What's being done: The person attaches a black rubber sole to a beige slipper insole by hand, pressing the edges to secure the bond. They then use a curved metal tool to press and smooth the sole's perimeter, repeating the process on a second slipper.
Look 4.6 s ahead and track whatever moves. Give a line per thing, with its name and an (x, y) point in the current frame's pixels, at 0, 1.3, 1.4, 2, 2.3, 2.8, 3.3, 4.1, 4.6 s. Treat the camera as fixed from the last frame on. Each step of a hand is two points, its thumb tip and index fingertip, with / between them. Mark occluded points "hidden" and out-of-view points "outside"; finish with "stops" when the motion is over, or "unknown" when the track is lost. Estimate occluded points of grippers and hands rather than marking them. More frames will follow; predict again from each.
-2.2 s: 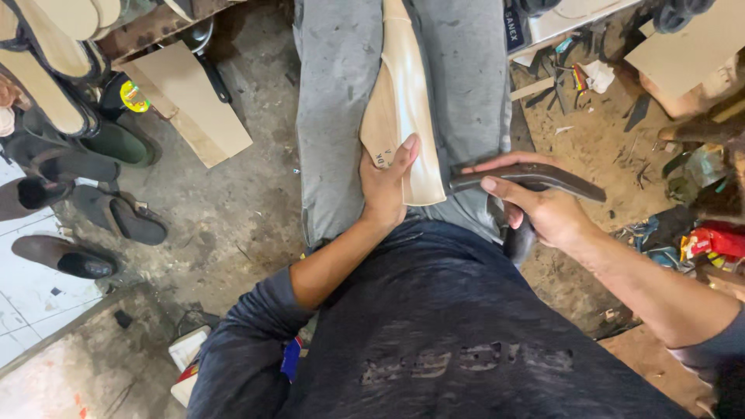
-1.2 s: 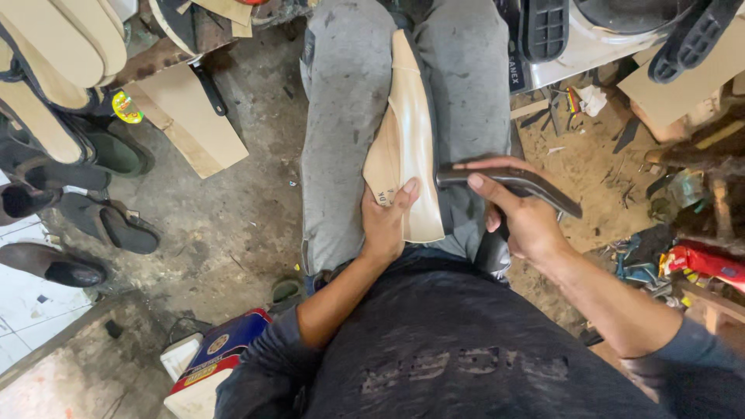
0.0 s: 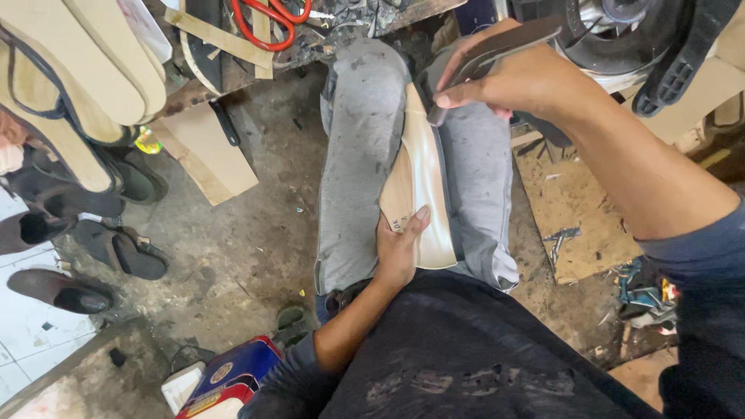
beige shoe on last with black sole: (420, 186) (408, 90) (407, 88) (366, 81) (405, 96) (391, 98) (404, 96) (415, 92) (414, 95)
curved metal hammer tool with black handle: (495, 56) (544, 128) (542, 118) (442, 116) (613, 150) (479, 145) (599, 161) outside (568, 173)
left hand: (421, 213)/(410, 192) (352, 68)/(325, 44) (354, 66)/(325, 44) (346, 63)/(320, 40) (327, 86)/(304, 71) (332, 91)/(307, 74) (330, 90)/(307, 72) (378, 131)/(327, 60) (378, 131)/(328, 65)
right hand: (449, 101)/(451, 93) (485, 125)/(482, 99) (477, 119)/(473, 92) (392, 109)/(402, 83) (538, 125)/(522, 84) (457, 165)/(455, 148) (544, 155)/(537, 144) outside (478, 190)/(475, 162)

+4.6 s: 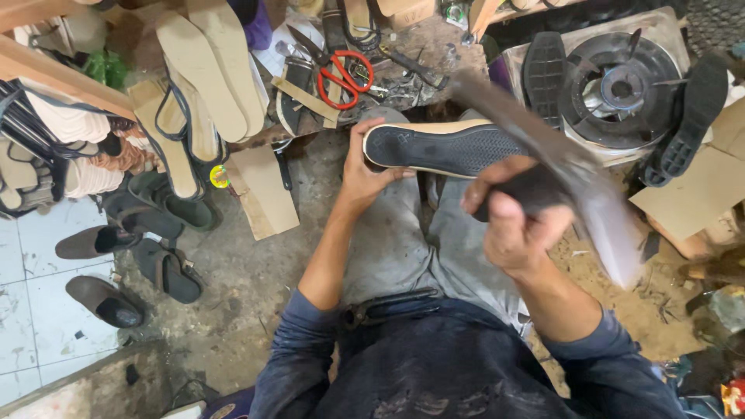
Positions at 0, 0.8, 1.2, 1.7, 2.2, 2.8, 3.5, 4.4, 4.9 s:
beige shoe on last with black sole: (442, 148) (446, 171) (451, 183) (468, 195) (490, 155) (490, 156) (501, 186) (443, 236) (439, 236)
curved metal hammer tool with black handle: (547, 175) (494, 307) (509, 326) stops
left hand: (412, 173)/(379, 121) (410, 202)/(389, 158) (466, 218)/(451, 146) (476, 220)/(463, 156) (351, 175)/(357, 144) (366, 180)/(363, 144) (402, 195)/(403, 142) (360, 142)/(401, 160) (411, 192)/(434, 146)
right hand: (486, 199)/(485, 181) (515, 249)/(521, 247) (459, 228)/(482, 172) (452, 245)/(497, 170) (619, 182)/(573, 135) (607, 170)/(565, 131) (574, 218)/(551, 166) (462, 289)/(482, 276) (450, 309)/(490, 264)

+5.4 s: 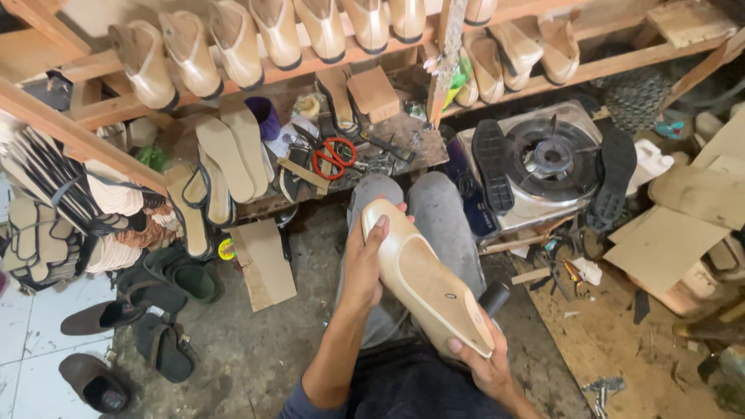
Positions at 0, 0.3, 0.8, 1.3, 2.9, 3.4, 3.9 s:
beige shoe on last with black sole: (425, 279) (423, 268) (441, 234) (527, 156) hidden hidden hidden
curved metal hammer tool with black handle: (491, 303) (491, 303) (491, 303) (491, 303) (491, 303) (491, 303) (473, 297)
beige lasted shoe with pinkish underside: hidden hidden hidden hidden hidden (448, 179) (365, 194)
left hand: (382, 218)/(384, 195) (383, 215)/(383, 183) (394, 178)/(394, 154) (383, 217)/(389, 206) (382, 216)/(388, 209) (410, 165)/(417, 152) (369, 199)/(355, 167)
right hand: (453, 340)/(461, 301) (449, 332)/(460, 291) (461, 291)/(461, 260) (537, 207)/(544, 179) unknown

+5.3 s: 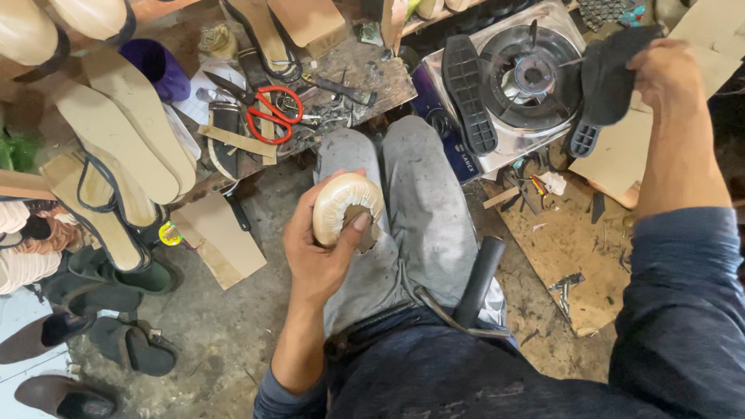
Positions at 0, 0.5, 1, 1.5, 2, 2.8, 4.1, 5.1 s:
beige lasted shoe with pinkish underside: (349, 212) (354, 215) (352, 221) (365, 220) (369, 232) (361, 205) (543, 21) hidden
black rubber sole: (611, 76) (561, 6) (586, 52) (598, 20) (561, 1) (450, 173) (426, 198) (426, 198)
left hand: (364, 216)/(342, 175) (372, 222)/(351, 181) (371, 226)/(349, 185) (383, 227)/(365, 187) (389, 239)/(372, 200) (378, 209)/(354, 168) (335, 224)/(340, 200) (327, 239)/(330, 215)
right hand: (629, 53)/(629, 39) (535, 19)/outside (581, 84)/(605, 53) (593, 54)/(626, 12) (552, 27)/outside (462, 171)/(451, 157) (571, 34)/(577, 14) outside/(588, 6)

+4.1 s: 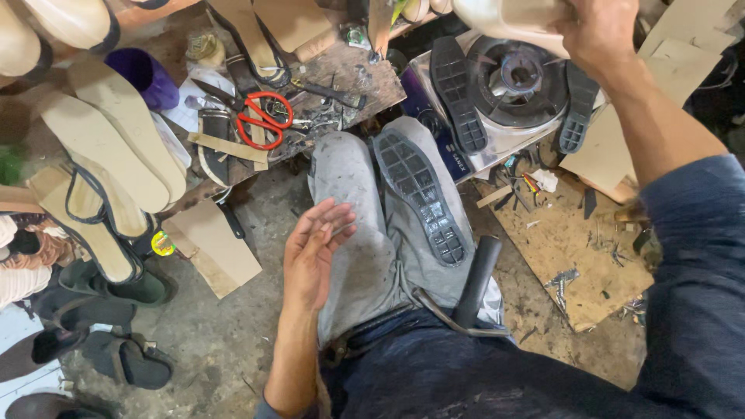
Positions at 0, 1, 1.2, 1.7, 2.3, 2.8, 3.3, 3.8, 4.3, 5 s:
beige lasted shoe with tan underside: hidden (547, 35) (563, 57) (573, 74) (355, 203) (309, 198) (316, 197) (309, 193) (306, 193) (308, 182)
black rubber sole: (419, 198) (419, 198) (419, 198) (419, 198) (408, 176) (526, 102) outside (436, 111) (375, 202) (357, 208)
left hand: (326, 226)/(332, 202) (320, 242)/(322, 218) (323, 242)/(326, 218) (335, 233)/(340, 208) (345, 216)/(320, 173) (310, 196)/(280, 161) (319, 192)/(292, 159) (312, 180)/(281, 138) (262, 183)/(287, 133) (339, 181)/(311, 137)
right hand: (557, 30)/(562, 9) outside/(573, 1) (577, 36)/(584, 29) (598, 79)/(607, 50) (403, 211)/(415, 175) (529, 86)/(528, 72) (545, 2)/outside (420, 150)/(437, 109) (388, 208)/(380, 186) (373, 205)/(369, 196)

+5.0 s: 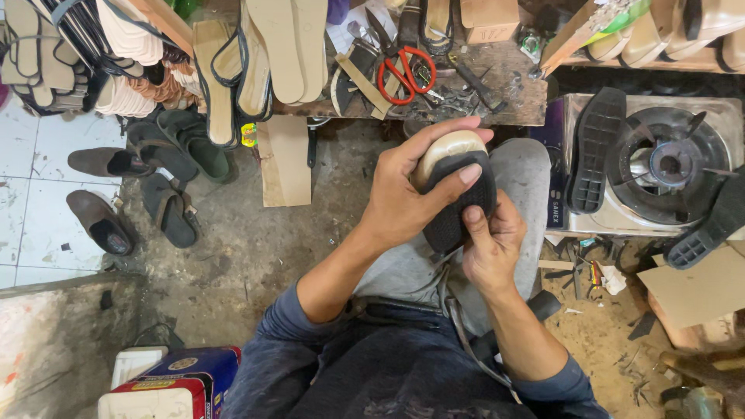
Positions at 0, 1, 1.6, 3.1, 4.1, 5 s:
beige lasted shoe with tan underside: (445, 157) (445, 160) (429, 152) (396, 152) (472, 241) (487, 218)
black rubber sole: (458, 204) (457, 203) (435, 201) (391, 180) (470, 284) (476, 269)
left hand: (474, 171)/(473, 119) (466, 167)/(473, 129) (436, 157)/(446, 127) (407, 178)/(378, 115) (440, 297)/(435, 266) (480, 242)/(471, 214)
right hand: (472, 209)/(471, 199) (469, 209)/(467, 203) (443, 206)/(442, 204) (412, 192)/(421, 215) (489, 269)/(522, 245) (486, 262)/(516, 233)

